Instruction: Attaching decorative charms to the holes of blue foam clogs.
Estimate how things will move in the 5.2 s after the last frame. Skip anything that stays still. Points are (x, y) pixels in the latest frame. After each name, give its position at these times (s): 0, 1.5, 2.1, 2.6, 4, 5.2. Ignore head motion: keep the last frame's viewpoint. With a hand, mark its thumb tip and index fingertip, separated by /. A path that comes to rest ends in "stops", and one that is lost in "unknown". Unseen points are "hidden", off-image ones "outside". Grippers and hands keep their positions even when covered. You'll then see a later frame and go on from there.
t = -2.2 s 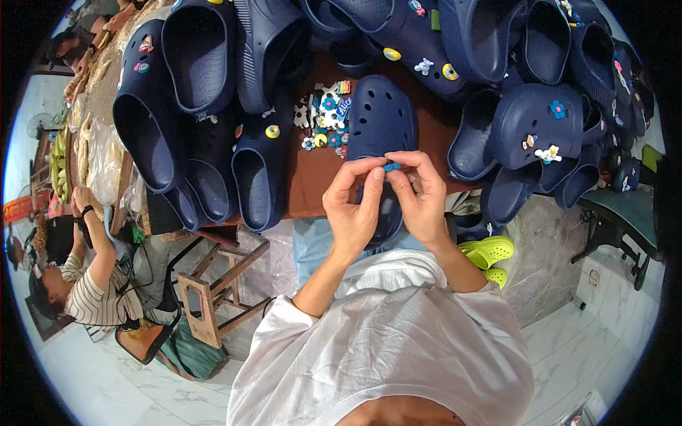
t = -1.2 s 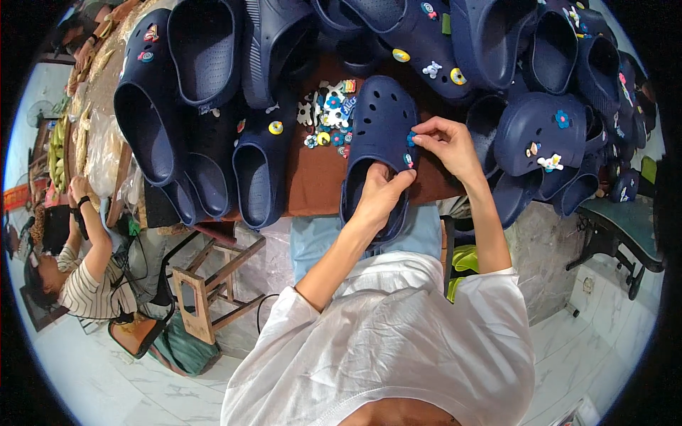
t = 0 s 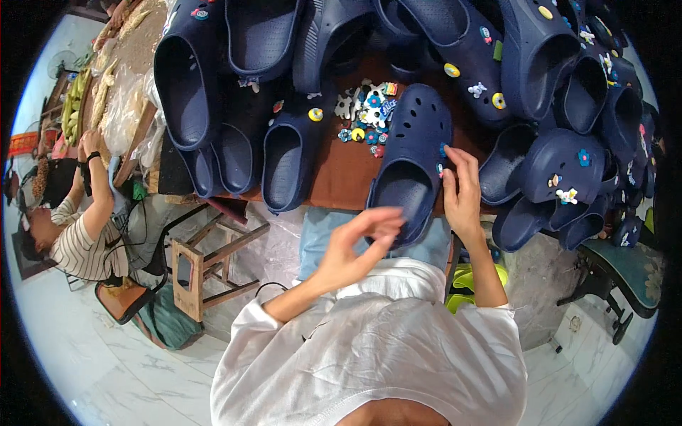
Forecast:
navy foam clog: (411, 162) (420, 173) (406, 170) (410, 155) (405, 168) (391, 195)
blue flower charm: (442, 150) (453, 156) (439, 155) hidden (437, 166) (418, 209)
small red charm: (377, 151) (377, 151) (363, 154) (418, 160) (431, 123) hidden
left hand: (387, 237)/(392, 207) (370, 170)/(365, 150) (367, 158)/(364, 147) (412, 172)/(412, 154) (420, 178)/(424, 170) (389, 224)/(393, 205)
right hand: (449, 172)/(448, 147) (449, 192)/(453, 167) (428, 188)/(434, 164) (411, 170)/(415, 156) (432, 124)/(432, 115) (400, 104)/(396, 100)

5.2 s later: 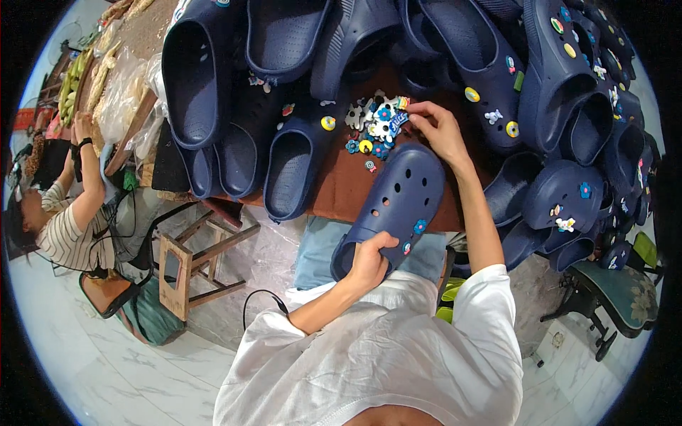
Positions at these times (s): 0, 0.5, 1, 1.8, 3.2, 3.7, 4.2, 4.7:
blue flower charm: (420, 227) (420, 222) (421, 219) (428, 208) hidden (429, 225) (426, 222) (434, 219)
white cartoon bunny charm: (382, 130) (376, 128) (380, 122) (431, 166) (441, 184) (442, 185) (431, 176) (437, 176)
left hand: (390, 240)/(395, 220) (393, 235)/(396, 223) (393, 227)/(398, 211) (403, 219)/(408, 203) (418, 247)/(416, 246) (412, 247)/(416, 233) (403, 235)/(408, 209) (408, 220)/(415, 201)
right hand: (410, 120)/(407, 114) (384, 133)/(379, 119) (388, 120)/(396, 110) (438, 169)/(440, 155) (449, 185)/(450, 177) (444, 189)/(445, 150) (434, 186)/(438, 152) (447, 184)/(445, 166)

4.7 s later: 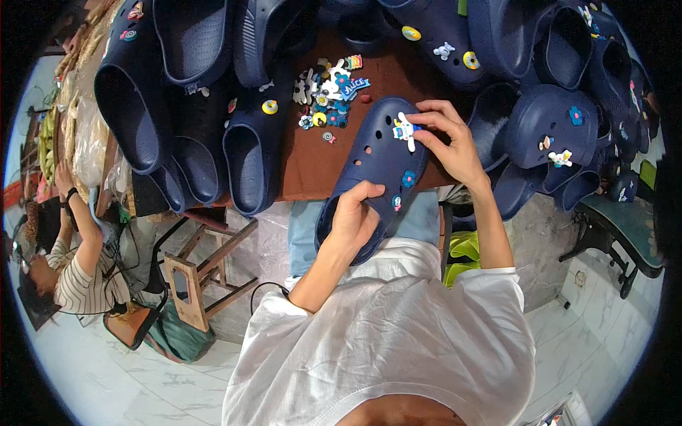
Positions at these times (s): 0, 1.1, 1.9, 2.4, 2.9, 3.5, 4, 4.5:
navy foam clog: (377, 176) (376, 175) (364, 177) (367, 178) (366, 180) stops
blue flower charm: (409, 179) (409, 184) (396, 186) (397, 185) (403, 187) (408, 191) stops
small red charm: (365, 98) (365, 98) (364, 96) (383, 88) (377, 146) (392, 152) (399, 153) (399, 152)
white cartoon bunny charm: (405, 131) (408, 136) (397, 139) (397, 137) hidden hidden (424, 160) (424, 159)
left hand: (379, 186)/(384, 164) (367, 177)/(375, 161) (351, 174)/(363, 157) (354, 179)/(364, 158) (366, 183)/(374, 158) (385, 195)/(385, 169) (396, 199)/(398, 183) (396, 200)/(397, 179)
right hand: (417, 138)/(410, 119) (422, 119)/(418, 110) (368, 93)/(368, 90) (388, 89)/(392, 83) (389, 146)/(393, 136) (403, 152)/(402, 145) (407, 150)/(408, 143) (408, 154)/(412, 139)

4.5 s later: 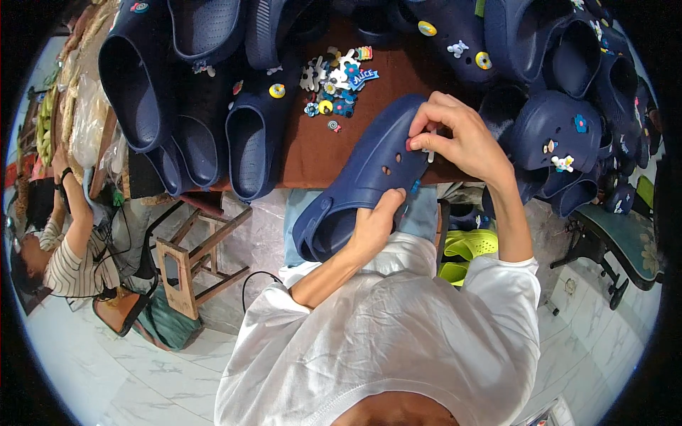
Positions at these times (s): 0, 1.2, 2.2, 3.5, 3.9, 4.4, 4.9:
navy foam clog: (370, 176) (370, 172) (372, 168) (377, 165) (382, 169) (390, 160) (391, 145)
blue flower charm: (416, 187) (407, 184) (411, 173) hidden (419, 184) (422, 169) (427, 142)
small red charm: (409, 144) (393, 132) (394, 122) (407, 130) (404, 125) (401, 120) (395, 97)
white cartoon bunny charm: (430, 154) (420, 142) (421, 129) (435, 132) (431, 128) (427, 122) (421, 95)
blue flower charm: hidden hidden (383, 75) hidden (377, 158) (375, 141) (374, 118)
left hand: (400, 193)/(401, 173) (367, 168)/(378, 162) (372, 162)/(384, 151) (370, 154)/(383, 154) (375, 159)/(383, 156) (358, 139)/(380, 139) (350, 134)/(378, 126)
right hand: (416, 147)/(421, 133) (404, 115)/(400, 97) (391, 82)/(392, 75) (392, 163)/(388, 148) (416, 152)/(409, 139) (430, 181)/(439, 159) (371, 227)/(408, 184)

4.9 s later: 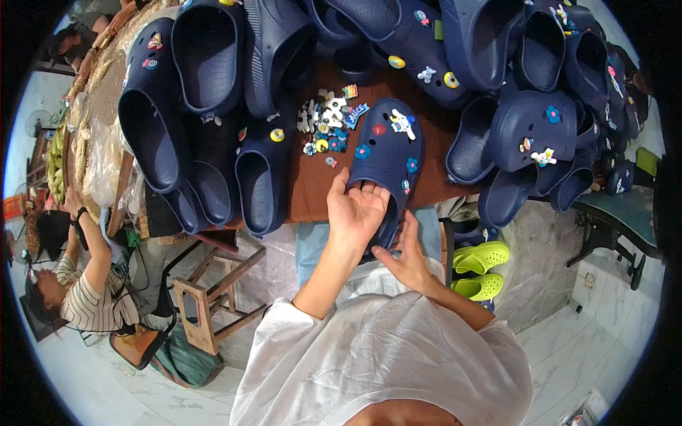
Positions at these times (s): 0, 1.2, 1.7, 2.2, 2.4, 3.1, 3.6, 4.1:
navy foam clog: (382, 173) (410, 158) stops
navy foam clog with charms: (534, 129) (534, 129) (534, 129) (534, 129) (534, 129) (534, 125) (511, 152) (428, 184)
blue flower charm: (412, 165) (433, 125) stops
small red charm: (378, 129) (393, 103) stops
white cartoon bunny charm: (402, 124) (409, 94) stops
blue flower charm: (362, 151) (388, 127) stops
left hand: (344, 168)/(368, 158) (380, 195)/(385, 167) (383, 193)/(380, 163) (394, 202)/(386, 170) (396, 203)/(390, 172) (402, 204)/(397, 174) (396, 203)/(392, 174) (362, 214)/(363, 180)
right hand: (374, 251)/(405, 208) (425, 216)/(431, 202) (425, 217)/(439, 202) (442, 224)/(453, 210) (489, 202)/(502, 192) (552, 149)/(559, 143) (510, 179)/(524, 181) (433, 236)/(450, 233)

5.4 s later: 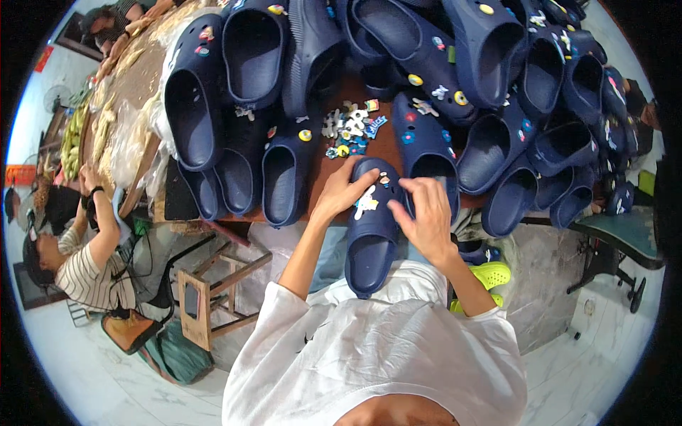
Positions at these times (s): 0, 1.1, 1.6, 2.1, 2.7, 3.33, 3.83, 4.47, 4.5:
navy foam clog with charms: (374, 222) (364, 202) stops
blue flower charm: hidden hidden hidden hidden (355, 134) (366, 139) (365, 163) (370, 167) (370, 168)
left hand: (374, 173)/(362, 161) (348, 227)/(346, 213) (358, 208)/(366, 199) (359, 205)/(364, 191) (371, 202)/(370, 191) (360, 198)/(366, 179) (372, 205)/(373, 182) (377, 210)/(375, 187) (377, 211)/(374, 187)
right hand: (393, 205)/(404, 180) (363, 216)/(374, 176) (377, 185)/(371, 166) (363, 185)/(356, 172) (368, 138)/(358, 132) (370, 138)/(363, 134) (369, 158)/(364, 154) (373, 156)/(361, 141) (374, 158)/(361, 143)

